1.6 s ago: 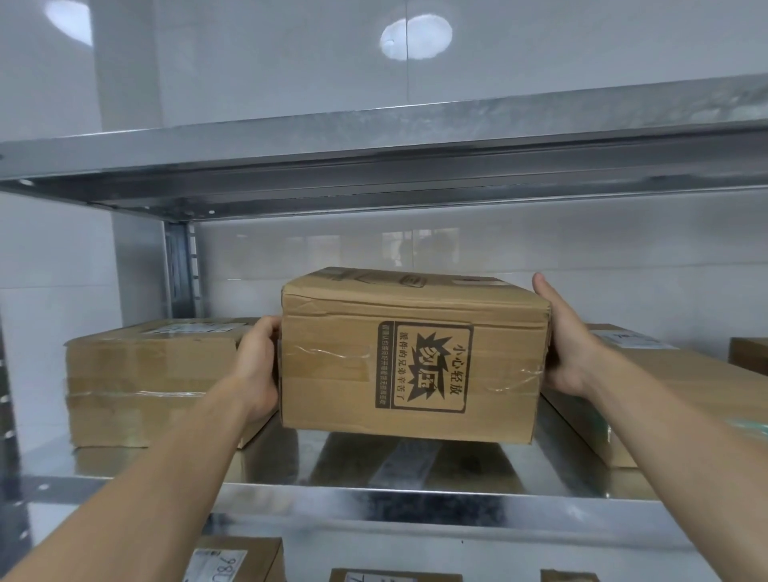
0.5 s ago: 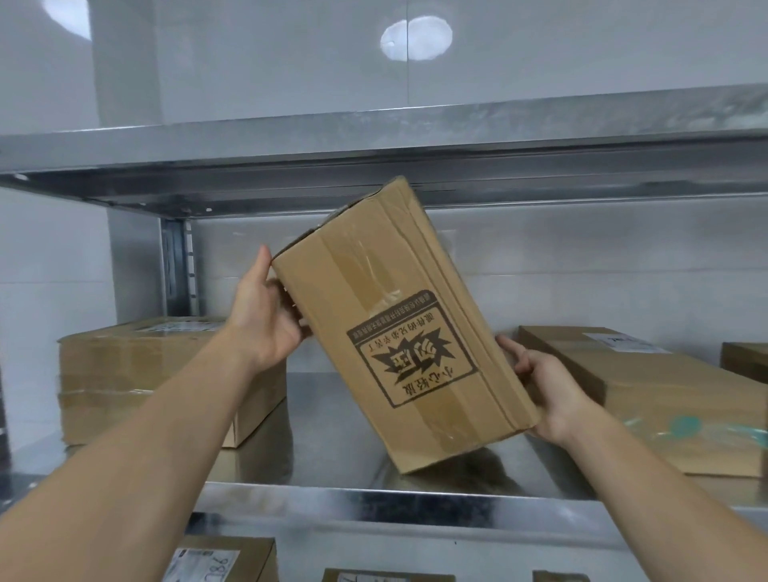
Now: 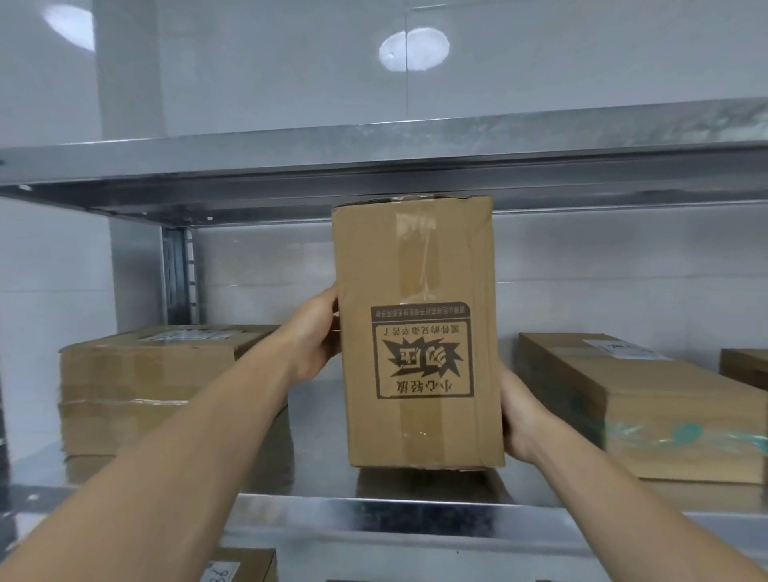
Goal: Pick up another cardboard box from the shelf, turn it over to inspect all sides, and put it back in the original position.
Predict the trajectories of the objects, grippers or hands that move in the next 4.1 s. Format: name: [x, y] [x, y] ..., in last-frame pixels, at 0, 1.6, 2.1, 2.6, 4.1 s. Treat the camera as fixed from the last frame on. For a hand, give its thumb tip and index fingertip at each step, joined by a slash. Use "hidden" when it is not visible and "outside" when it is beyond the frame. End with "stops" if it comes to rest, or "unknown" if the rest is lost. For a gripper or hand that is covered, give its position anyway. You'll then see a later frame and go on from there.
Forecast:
large cardboard box with black printing: [419, 332] [407, 329] [470, 316] [434, 369] [475, 337]
left hand: [350, 281]/[371, 307] [381, 241]/[395, 277] [377, 280]/[387, 283] [357, 316]/[368, 330] [416, 266]/[426, 275]
right hand: [476, 345]/[450, 375] [429, 372]/[406, 370] unknown

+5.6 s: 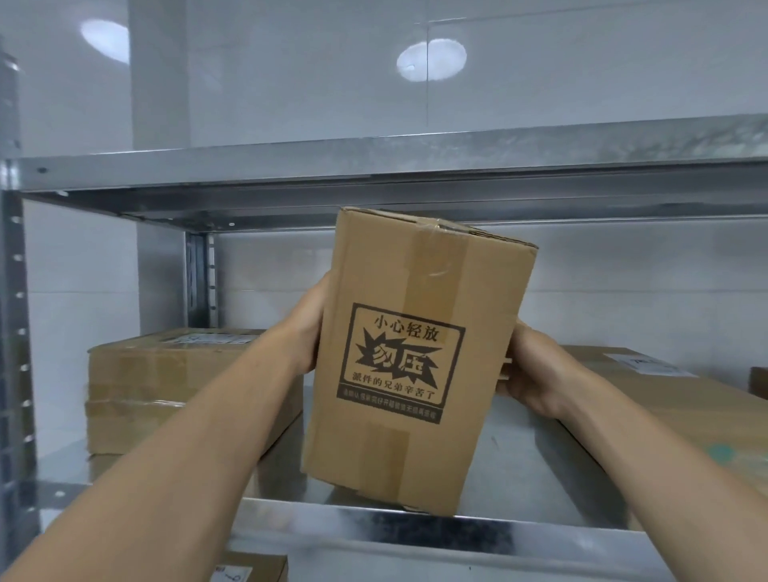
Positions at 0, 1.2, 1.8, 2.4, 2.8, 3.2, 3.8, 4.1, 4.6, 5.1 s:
large cardboard box with black printing: [416, 360] [434, 408] [438, 419] [435, 401] [430, 351] [438, 388] [440, 394] [441, 397] [437, 398] [445, 397]
left hand: [356, 271]/[370, 305] [337, 336]/[339, 350] [357, 334]/[346, 354] [354, 326]/[343, 346] [344, 346]/[336, 340] [308, 306]/[337, 354] [322, 272]/[319, 310] [362, 291]/[343, 314] [360, 296]/[350, 313] [325, 293]/[328, 320]
right hand: [484, 320]/[476, 336] [535, 396]/[536, 406] [501, 338]/[509, 361] [505, 330]/[515, 354] [529, 292]/[507, 313] [582, 290]/[533, 330] [550, 259]/[549, 303] [505, 295]/[523, 320] [506, 298]/[520, 324] [528, 297]/[530, 323]

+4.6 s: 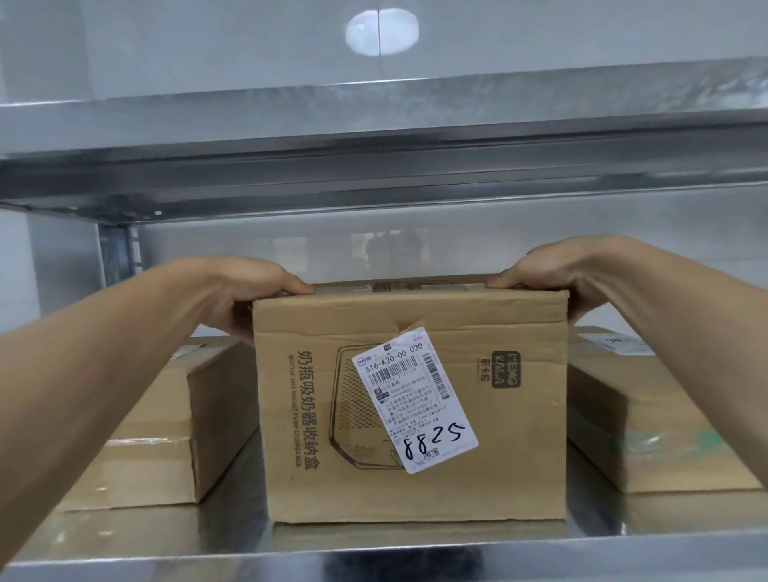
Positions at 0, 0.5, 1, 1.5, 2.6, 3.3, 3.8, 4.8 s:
large cardboard box with black printing: [412, 403] [420, 401] [435, 393] [407, 331] [391, 378] [389, 381] [391, 381] [397, 314]
left hand: [314, 291]/[304, 312] [271, 290]/[276, 323] [291, 396]/[302, 442] [254, 292]/[261, 304] [305, 234]/[298, 237] [315, 245]/[311, 261] [313, 243]/[308, 261] [311, 219]/[308, 251]
right hand: [482, 284]/[499, 311] [507, 281]/[510, 311] [526, 280]/[531, 305] [532, 325]/[513, 327] [484, 299]/[486, 317] [442, 248]/[441, 266] [441, 241]/[441, 261] [463, 234]/[464, 233]

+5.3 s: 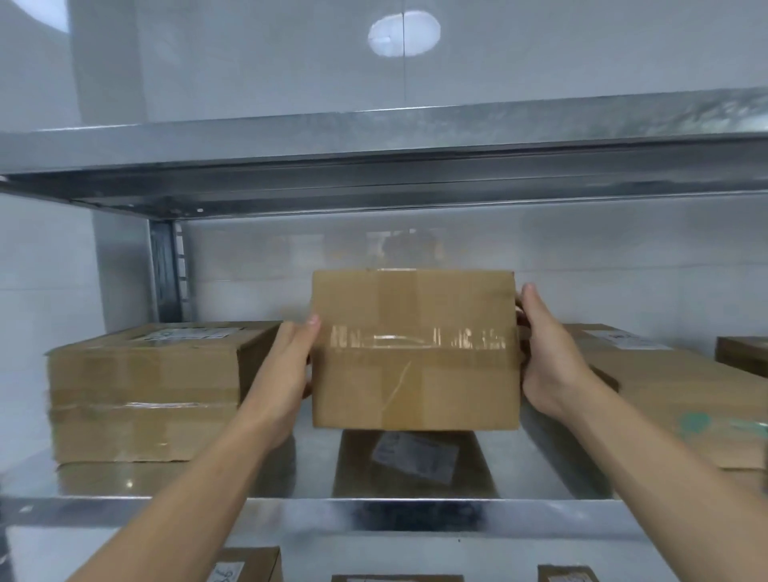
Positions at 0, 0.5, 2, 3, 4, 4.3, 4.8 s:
large cardboard box with black printing: [415, 349] [407, 395] [411, 321] [408, 349] [408, 356] [410, 356] [441, 335]
left hand: [317, 308]/[329, 327] [293, 353]/[321, 369] [349, 311]/[337, 310] [286, 258]/[295, 290] [348, 237]/[348, 249] [345, 240]/[347, 253] [315, 322]/[315, 349]
right hand: [524, 283]/[486, 296] [521, 334]/[491, 347] [460, 309]/[465, 300] [525, 238]/[490, 269] [460, 235]/[456, 248] [464, 241]/[459, 254] [519, 231]/[508, 235]

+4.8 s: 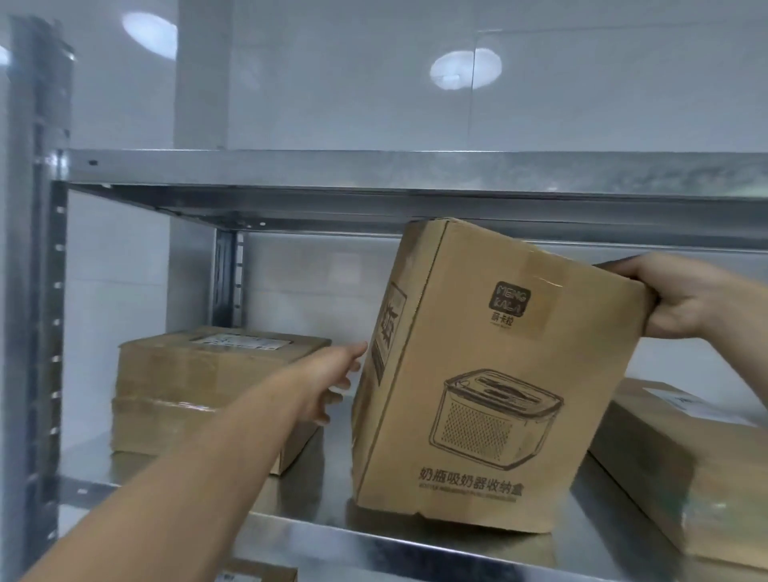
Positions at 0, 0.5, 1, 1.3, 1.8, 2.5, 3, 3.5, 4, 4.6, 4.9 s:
large cardboard box with black printing: [492, 377] [501, 358] [485, 358] [463, 378] [454, 418] [455, 425] [456, 376] [451, 387] [442, 415] [442, 415] [432, 414]
left hand: [367, 347]/[361, 373] [366, 363]/[359, 382] [360, 355]/[359, 362] [365, 300]/[361, 312] [363, 308]/[357, 316] [383, 313]/[371, 328] [375, 285]/[368, 308] [327, 339]/[356, 355] [325, 365]/[348, 387] [324, 358]/[352, 379] [355, 286]/[354, 271]
right hand: [589, 279]/[576, 282] [627, 308]/[610, 302] [630, 328]/[606, 322] [598, 411]/[569, 408] [577, 355]/[578, 383] [534, 335]/[545, 360] [549, 301]/[547, 334] [596, 348]/[539, 374] [574, 391]/[527, 403] [579, 391]/[542, 405] [611, 347]/[593, 352]

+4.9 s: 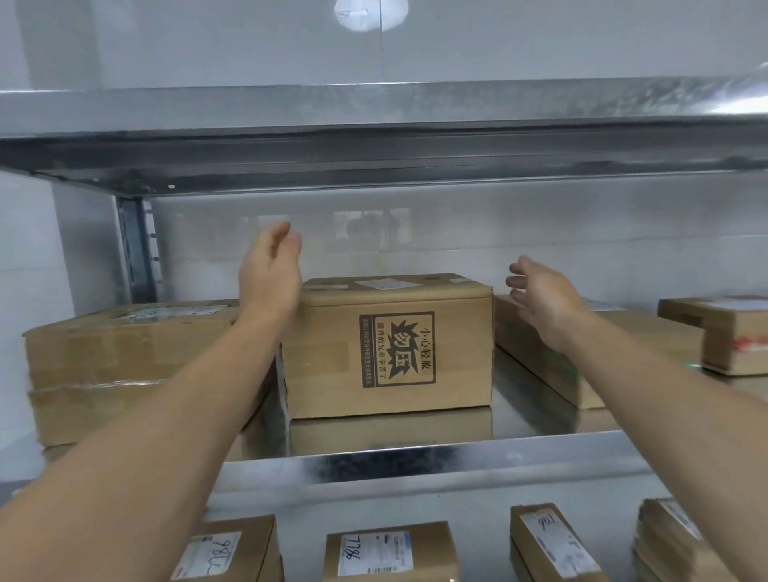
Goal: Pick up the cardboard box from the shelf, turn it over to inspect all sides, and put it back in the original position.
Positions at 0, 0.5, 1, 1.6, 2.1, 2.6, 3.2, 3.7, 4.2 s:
long cardboard box with green tape: [606, 350] [606, 350] [606, 350] [610, 348] [616, 349] [624, 348] [612, 288] [622, 286] [636, 278]
left hand: [289, 231]/[285, 218] [513, 218]/[508, 210] [559, 290]/[535, 305] [544, 314]/[564, 335] [548, 313]/[568, 336] [557, 313]/[576, 334] [570, 290]/[561, 282] [573, 264]/[579, 264] [581, 252]/[587, 243]
right hand: [520, 260]/[507, 269] [653, 239]/[630, 253] [667, 289]/[649, 307] [637, 309]/[638, 330] [643, 302]/[634, 325] [651, 302]/[646, 324] [665, 300]/[639, 276] [679, 257]/[632, 272] [679, 255]/[650, 256]

